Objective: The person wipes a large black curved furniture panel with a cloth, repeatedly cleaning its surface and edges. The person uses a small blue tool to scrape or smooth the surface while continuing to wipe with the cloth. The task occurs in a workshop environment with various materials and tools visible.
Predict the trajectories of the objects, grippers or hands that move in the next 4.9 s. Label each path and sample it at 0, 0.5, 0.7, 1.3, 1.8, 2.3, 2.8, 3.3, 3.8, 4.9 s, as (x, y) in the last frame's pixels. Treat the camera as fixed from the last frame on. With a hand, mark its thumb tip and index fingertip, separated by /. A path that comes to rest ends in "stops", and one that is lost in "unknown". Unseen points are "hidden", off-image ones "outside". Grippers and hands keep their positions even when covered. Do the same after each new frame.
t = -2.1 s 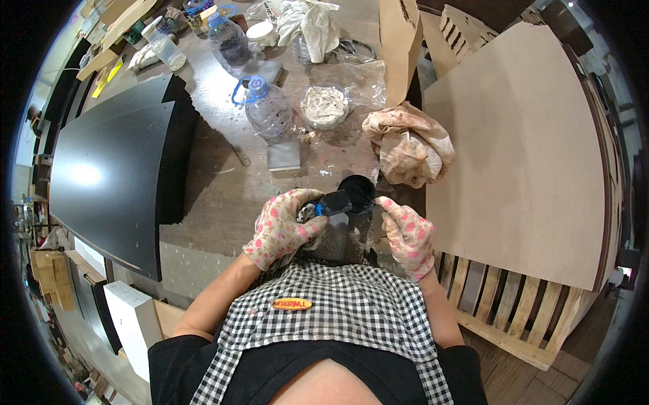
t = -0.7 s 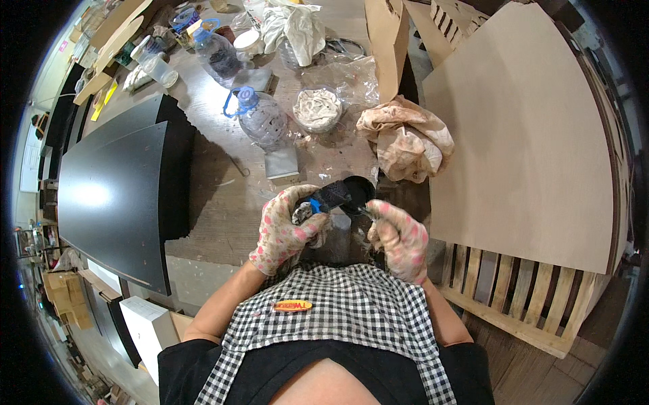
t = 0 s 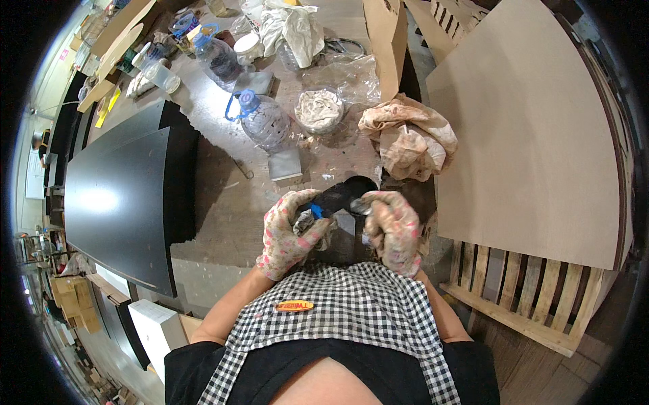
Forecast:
small blue scraper tool: (328, 202) (312, 202) (317, 200) (337, 194) (338, 191) (340, 192) (342, 196) (334, 195) (325, 196) (339, 161)
grey stained cloth: (314, 229) (310, 239) (312, 235) (326, 227) (323, 220) (321, 215) (320, 219) (325, 245) (322, 247) (313, 212)
narrow metal blade: (356, 206) (353, 188) (354, 188) (384, 198) (372, 207) (384, 197) (383, 191) (362, 186) (379, 185) (364, 196)
left hand: (323, 220)/(314, 192) (306, 219)/(314, 203) (312, 218)/(315, 195) (333, 213)/(328, 191) (338, 206)/(329, 186) (339, 209)/(330, 182) (338, 214)/(328, 188) (325, 204)/(335, 205) (317, 211)/(329, 204) (328, 175)/(334, 155)
right hand: (383, 200)/(372, 198) (382, 199)/(377, 185) (376, 203)/(375, 182) (408, 216)/(400, 199) (389, 236)/(377, 218) (404, 209)/(398, 194) (409, 195)/(401, 186) (393, 192)/(381, 186) (402, 191)/(397, 182) (427, 144)/(431, 131)

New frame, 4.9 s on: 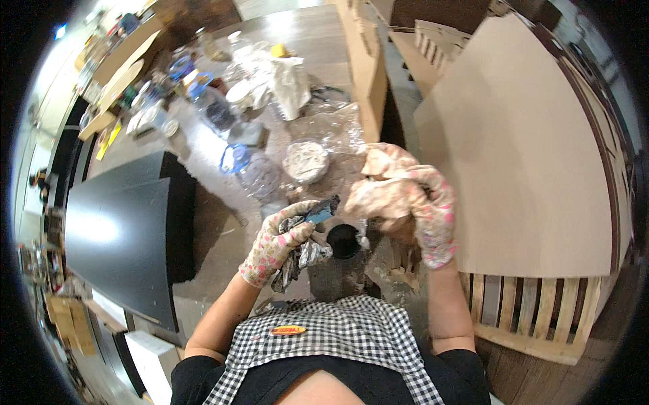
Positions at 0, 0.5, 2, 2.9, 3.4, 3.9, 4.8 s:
small blue scraper tool: (321, 212) (345, 214) (325, 218) (272, 219) (294, 231) (284, 230) (213, 235)
grey stained cloth: (300, 258) (334, 256) (323, 277) (279, 274) (301, 286) (174, 307) (137, 222)
beige stained rag: (387, 190) (372, 185) (379, 196) (383, 176) (379, 162) stops
left hand: (312, 226)/(318, 206) (346, 230)/(346, 208) (315, 235)/(333, 217) (268, 236)/(276, 220) (291, 252)/(295, 225) (174, 296)/(154, 263) (152, 261)/(147, 233)
right hand: (402, 191)/(405, 179) (373, 195)/(373, 191) (387, 200)/(389, 184) (410, 163)/(409, 145) (340, 234)/(338, 209) (290, 241)/(284, 206) (208, 244)/(219, 213)

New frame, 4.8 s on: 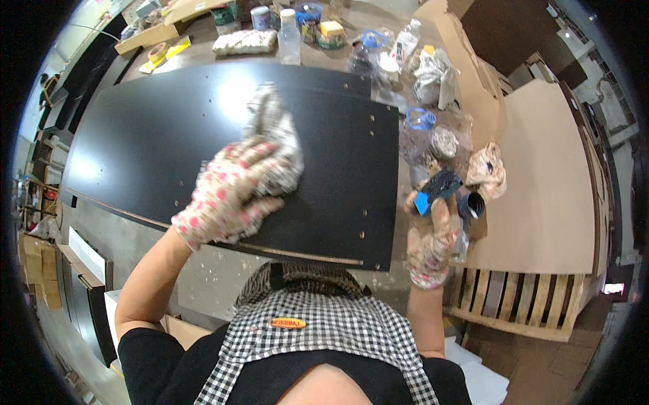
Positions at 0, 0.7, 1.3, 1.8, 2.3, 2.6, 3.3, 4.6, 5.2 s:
small blue scraper tool: (435, 191) (355, 98) (354, 100) (359, 97) (140, 88) (100, 106) (64, 204) (136, 79) (156, 68)
grey stained cloth: (272, 147) (187, 85) (173, 91) (100, 108) (68, 146) (76, 179) (74, 198) (53, 187) (83, 154)
left hand: (275, 209)/(287, 167) (188, 113)/(193, 89) (174, 119)/(181, 96) (106, 110)/(103, 104) (60, 140)/(63, 138) (63, 174)/(67, 171) (62, 194)/(66, 192) (51, 173)/(53, 172) (87, 148)/(87, 143)
right hand: (442, 199)/(438, 172) (360, 113)/(370, 95) (359, 112)/(365, 99) (360, 111)/(368, 98) (141, 94)/(141, 82) (103, 108)/(103, 101) (69, 202)/(69, 195) (135, 84)/(142, 67) (156, 71)/(165, 54)

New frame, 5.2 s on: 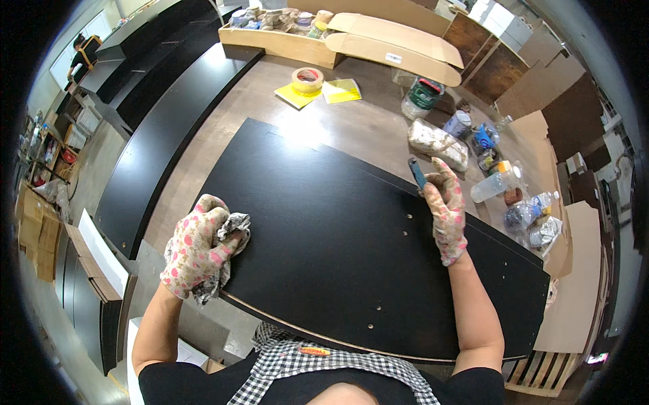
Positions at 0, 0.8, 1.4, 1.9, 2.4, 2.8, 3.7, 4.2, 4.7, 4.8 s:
small blue scraper tool: (418, 174) (303, 142) (307, 149) (331, 152) (386, 185) (392, 187) (476, 231) (511, 250) (545, 270) (538, 265)
grey stained cloth: (223, 248) (223, 251) (223, 252) (222, 251) (221, 253) (224, 252) (241, 237) (453, 275) stops
left hand: (235, 238)/(230, 226) (247, 249)/(240, 235) (237, 247)/(234, 232) (236, 248)/(232, 232) (236, 249)/(232, 232) (233, 242)/(228, 230) (257, 220)/(259, 202) (447, 301)/(475, 275) (450, 290)/(475, 276) (450, 290)/(473, 278)
right hand: (427, 188)/(434, 162) (312, 155)/(312, 141) (321, 165)/(323, 151) (337, 164)/(339, 149) (394, 201)/(400, 184) (403, 207)/(409, 195) (483, 247)/(488, 237) (513, 262)/(517, 255) (546, 274)/(549, 271) (538, 270)/(541, 267)

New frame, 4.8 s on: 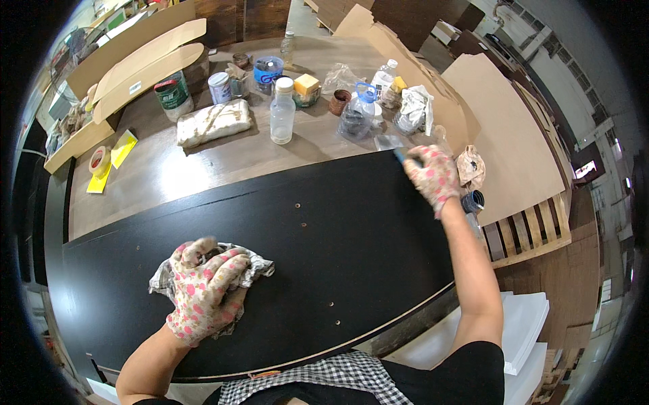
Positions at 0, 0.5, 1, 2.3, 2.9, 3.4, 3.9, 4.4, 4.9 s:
small blue scraper tool: (404, 157) (353, 157) (463, 197) (485, 193) (482, 196) (478, 198) (474, 200) (468, 203) (475, 199)
grey stained cloth: (213, 277) (213, 282) (389, 172) (36, 261) (126, 238) (217, 204) (270, 186) (351, 167) (354, 170)
left hand: (236, 286)/(243, 262) (240, 297)/(246, 260) (427, 185)/(429, 167) unknown
right hand: (406, 163)/(412, 156) (363, 169)/(369, 143) (471, 209)/(475, 195) (493, 194)/(501, 191) (494, 197)/(493, 187) (489, 202)/(489, 197) (484, 208)/(482, 199) (480, 211)/(481, 199) (484, 206)/(482, 199)

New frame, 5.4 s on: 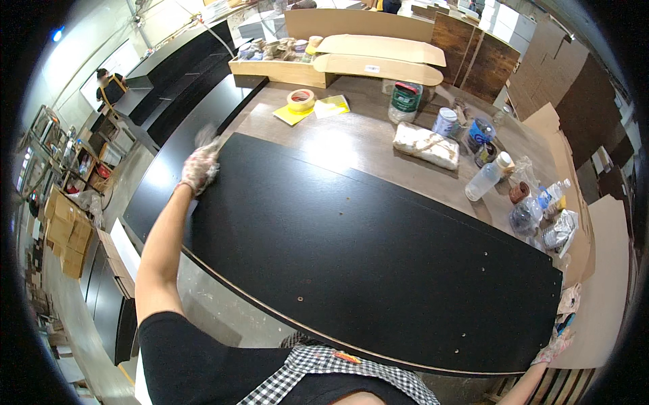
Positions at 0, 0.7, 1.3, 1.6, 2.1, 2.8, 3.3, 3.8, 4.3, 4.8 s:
small blue scraper tool: (564, 323) (614, 271) (618, 274) (614, 276) hidden hidden (596, 304) (581, 339) (481, 236) (391, 200)
grey stained cloth: (206, 157) (174, 172) (94, 151) (206, 115) (601, 261) (309, 191) (134, 164) (108, 209) (303, 207) (246, 243)
large black furniture panel: (375, 263) (393, 233) (374, 199) (388, 193) (400, 173) (387, 188) (346, 209) (358, 264) stops
left hand: (216, 155)/(215, 146) (185, 125)/(187, 136) (85, 156)/(82, 137) (198, 157)/(200, 115) (606, 286)/(615, 265) (458, 228)/(500, 190) (100, 160)/(116, 148) (87, 197)/(95, 184) (304, 241)/(296, 240) (234, 265)/(243, 253)
right hand: (569, 327)/(572, 324) (611, 280)/(613, 270) (609, 283)/(608, 271) (611, 286)/(608, 274) (612, 281)/(612, 267) (608, 273)/(607, 266) (588, 303)/(589, 293) (578, 342)/(580, 332) (488, 247)/(492, 237) (394, 210)/(399, 196)

